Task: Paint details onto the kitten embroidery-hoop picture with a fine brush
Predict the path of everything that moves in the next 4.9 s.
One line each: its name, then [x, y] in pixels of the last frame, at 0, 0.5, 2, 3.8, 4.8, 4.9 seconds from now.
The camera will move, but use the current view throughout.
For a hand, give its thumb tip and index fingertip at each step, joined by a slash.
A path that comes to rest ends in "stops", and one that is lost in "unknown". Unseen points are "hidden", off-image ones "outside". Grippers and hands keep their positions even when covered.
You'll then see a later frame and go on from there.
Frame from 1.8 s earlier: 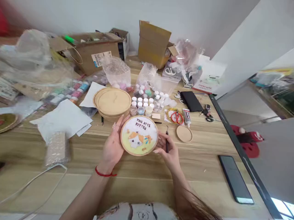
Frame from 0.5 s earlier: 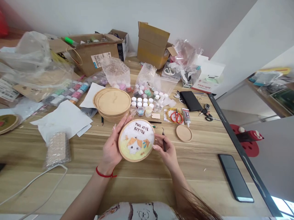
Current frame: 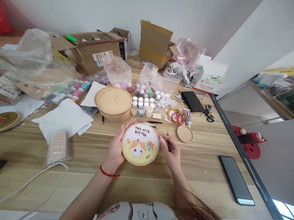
dark-handled palette knife: [169, 142] [172, 143] [175, 144] [164, 140] [176, 139] [173, 141]
left hand: [125, 126]/[133, 121] [127, 127]/[136, 125] [130, 131]/[137, 129] [129, 130]/[133, 126] [119, 123]/[127, 125] [120, 123]/[128, 126]
right hand: [161, 139]/[159, 137] [165, 137]/[162, 138] [168, 136]/[166, 137] [157, 141]/[159, 135] [178, 137]/[170, 132] [172, 136]/[166, 136]

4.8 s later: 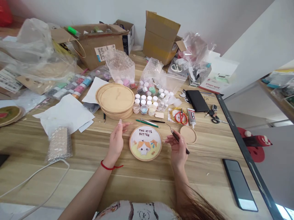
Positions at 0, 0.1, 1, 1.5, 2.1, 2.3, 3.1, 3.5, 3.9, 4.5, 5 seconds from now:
dark-handled palette knife: [179, 141] [176, 143] [171, 141] [172, 141] [172, 141] [173, 142] [173, 142] [173, 142] [169, 144] [153, 153] [152, 153]
right hand: [182, 139]/[174, 133] [175, 138]/[169, 136] [168, 135]/[167, 139] [168, 135]/[167, 140] [169, 136]/[168, 140] [171, 136]/[170, 141] [171, 136]/[170, 140] [171, 136]/[171, 141] [166, 141]/[164, 144] [147, 151]/[145, 154] [147, 151]/[146, 154]

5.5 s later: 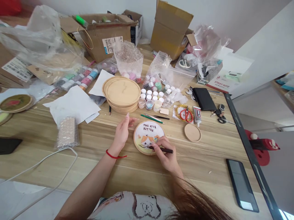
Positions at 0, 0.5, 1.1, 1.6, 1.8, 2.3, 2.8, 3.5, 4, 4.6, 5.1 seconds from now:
dark-handled palette knife: [158, 149] [158, 149] [156, 148] [159, 149] [156, 148] [157, 149] [157, 149] [161, 151] [169, 149] [191, 145] [182, 137]
right hand: [154, 145]/[154, 151] [155, 145]/[154, 151] [154, 145]/[153, 150] [157, 144]/[157, 152] [153, 145]/[153, 151] [154, 145]/[154, 152] [154, 145]/[153, 152] [158, 146]/[159, 156] [168, 142]/[167, 151] [198, 136]/[191, 144] [184, 132]/[179, 135]

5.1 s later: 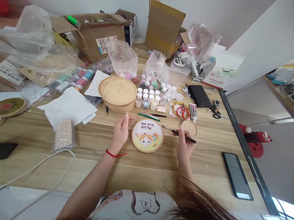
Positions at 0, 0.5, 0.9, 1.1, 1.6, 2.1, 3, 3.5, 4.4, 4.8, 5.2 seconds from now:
dark-handled palette knife: [179, 134] [171, 132] [174, 133] [175, 134] [176, 134] [180, 128] [164, 130] [159, 133] stops
left hand: [127, 116]/[133, 119] [127, 116]/[134, 119] [127, 115]/[134, 119] [127, 115]/[134, 119] [127, 115]/[134, 120] [119, 110]/[126, 119] [121, 110]/[128, 114] stops
right hand: [181, 129]/[176, 132] [170, 129]/[169, 130] [173, 129]/[170, 130] [175, 128]/[172, 131] [176, 128]/[173, 131] [183, 124]/[178, 126] [165, 129]/[161, 130] [161, 132]/[159, 132] stops

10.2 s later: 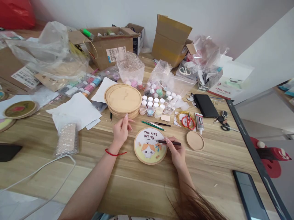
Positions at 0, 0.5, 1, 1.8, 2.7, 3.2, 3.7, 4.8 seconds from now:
dark-handled palette knife: [164, 142] [167, 142] [171, 143] [184, 140] [176, 140] [184, 153] stops
left hand: [127, 117]/[132, 124] [127, 117]/[132, 124] [127, 117]/[132, 124] [132, 120]/[132, 115] [127, 123]/[133, 129] unknown
right hand: [167, 140]/[164, 142] [170, 139]/[167, 142] [173, 140]/[172, 143] [188, 137]/[184, 141] [176, 142]/[179, 134] [96, 144]/[89, 125] [115, 145]/[96, 131] [154, 164]/[173, 134]

